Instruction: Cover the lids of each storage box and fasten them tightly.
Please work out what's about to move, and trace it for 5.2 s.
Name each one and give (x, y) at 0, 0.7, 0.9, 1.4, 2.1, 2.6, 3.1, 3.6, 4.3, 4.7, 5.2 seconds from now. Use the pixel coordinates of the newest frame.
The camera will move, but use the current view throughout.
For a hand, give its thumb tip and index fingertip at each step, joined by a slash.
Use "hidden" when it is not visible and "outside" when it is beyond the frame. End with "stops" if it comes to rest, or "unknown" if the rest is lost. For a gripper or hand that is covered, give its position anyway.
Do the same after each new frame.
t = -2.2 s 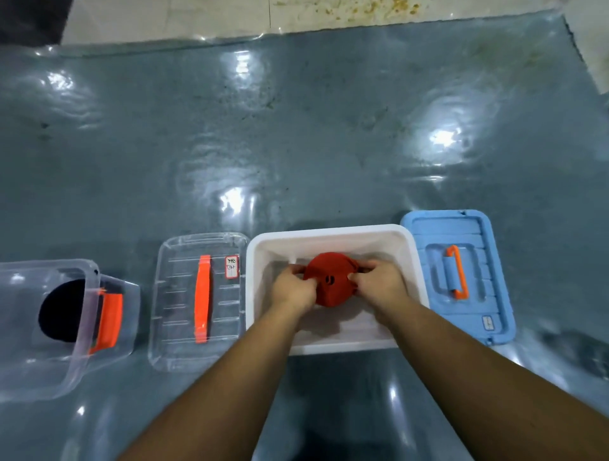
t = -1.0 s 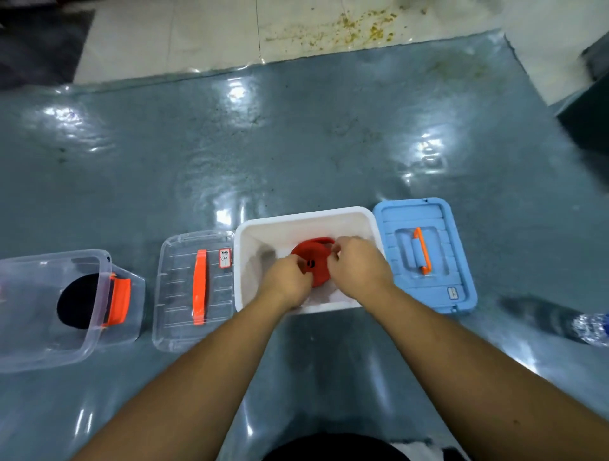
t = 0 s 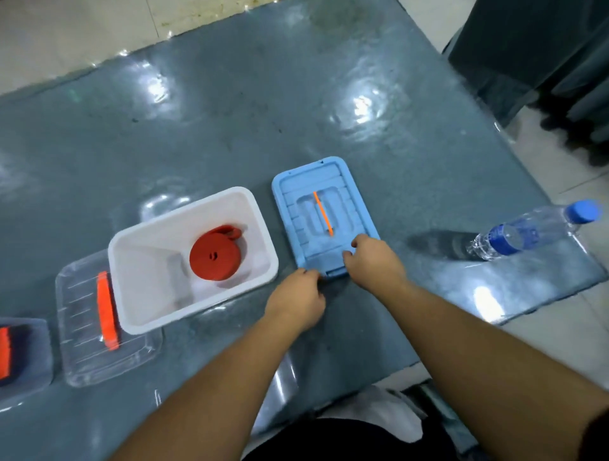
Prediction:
blue lid with orange handle: (324, 217) (334, 223) (324, 214) (225, 204) (197, 252) (202, 255) stops
left hand: (317, 293)/(319, 281) (292, 314)/(294, 302) (284, 311)/(289, 301) (174, 296)/(181, 286) (123, 298)/(116, 288) (128, 310)/(117, 294) (128, 311)/(121, 295) (112, 341)/(109, 318) outside/(52, 450) outside/(20, 439) (30, 432)/(43, 406)
right hand: (349, 251)/(356, 247) (346, 226)/(350, 232) (342, 216)/(346, 222) (255, 194)/(262, 201) (209, 236)/(211, 236) (209, 231)/(209, 229) (204, 246)/(210, 228) (177, 305)/(187, 274) (151, 418)/(162, 387) (113, 404)/(129, 381) (88, 377)/(111, 360)

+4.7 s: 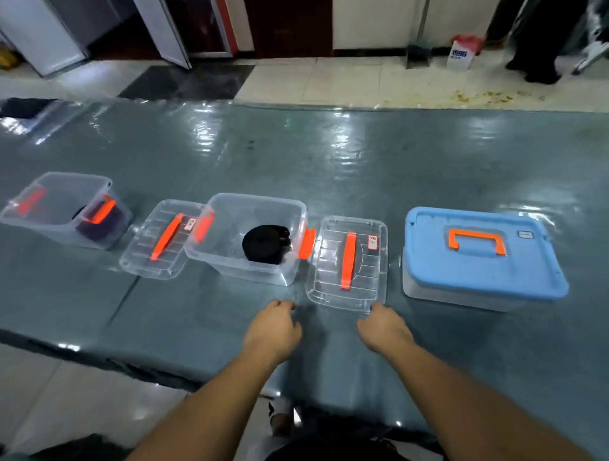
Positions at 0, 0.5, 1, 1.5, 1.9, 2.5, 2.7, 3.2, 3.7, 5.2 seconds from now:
larger clear lid with orange handle: (348, 262) (348, 262) (349, 258) (351, 277) (355, 294) (312, 243) (287, 231) (256, 228) (247, 229) (253, 234)
left hand: (293, 320)/(293, 305) (285, 307)/(289, 296) (296, 308)/(294, 302) (293, 311)/(293, 306) (292, 306)/(293, 301) (258, 252)/(262, 246) (222, 232)/(226, 218) (202, 224)/(202, 214) (202, 223)/(202, 214) (204, 229)/(210, 215)
right hand: (368, 322)/(370, 315) (342, 294)/(352, 293) (342, 265)/(353, 259) (346, 277)/(356, 276) (352, 295)/(356, 301) (313, 243)/(317, 242) (290, 232)/(292, 230) (252, 232)/(255, 219) (286, 233)/(297, 220) (296, 232)/(312, 228)

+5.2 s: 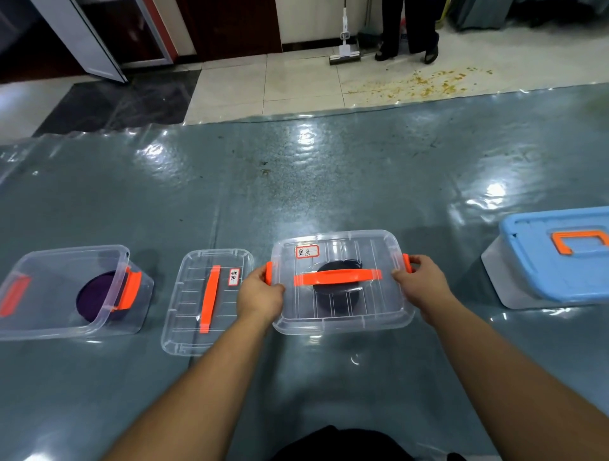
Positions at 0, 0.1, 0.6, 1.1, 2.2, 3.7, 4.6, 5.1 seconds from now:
smaller clear lid with orange handle: (207, 301) (207, 301) (207, 301) (207, 301) (207, 301) (207, 301) (211, 327) (183, 310)
left hand: (279, 287)/(278, 267) (276, 286)/(279, 268) (276, 286)/(280, 270) (271, 317)/(255, 311) (86, 441)/(86, 423) (129, 358)/(147, 342) (133, 371)/(146, 359) (97, 361)/(114, 346)
right hand: (393, 269)/(403, 260) (394, 271)/(396, 264) (400, 272)/(398, 274) (360, 295)/(360, 265) (179, 412)/(186, 382) (189, 336)/(200, 325) (204, 335)/(215, 329) (169, 310)/(189, 313)

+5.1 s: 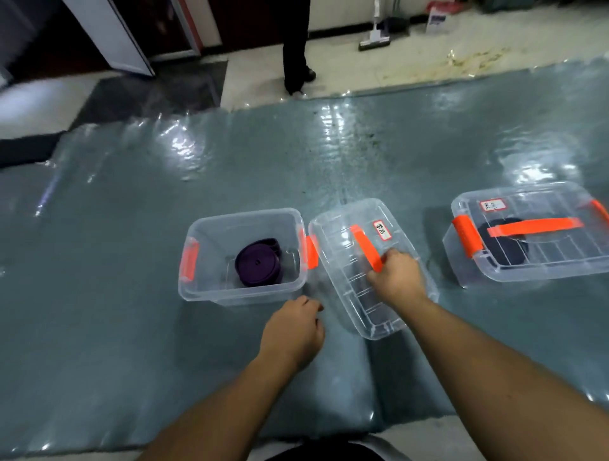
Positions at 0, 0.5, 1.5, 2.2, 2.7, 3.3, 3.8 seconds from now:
smaller clear lid with orange handle: (373, 267) (293, 242) (247, 253) stops
left hand: (317, 314)/(320, 302) (210, 266)/(212, 268) (184, 262)/(187, 266) (191, 262)/(191, 253) (189, 261)/(191, 255) stops
right hand: (368, 266)/(382, 269) (297, 244)/(300, 234) (300, 239)/(304, 241) (296, 237)/(317, 233) (296, 238)/(302, 243) (300, 240)/(304, 244) (305, 247)/(300, 248)

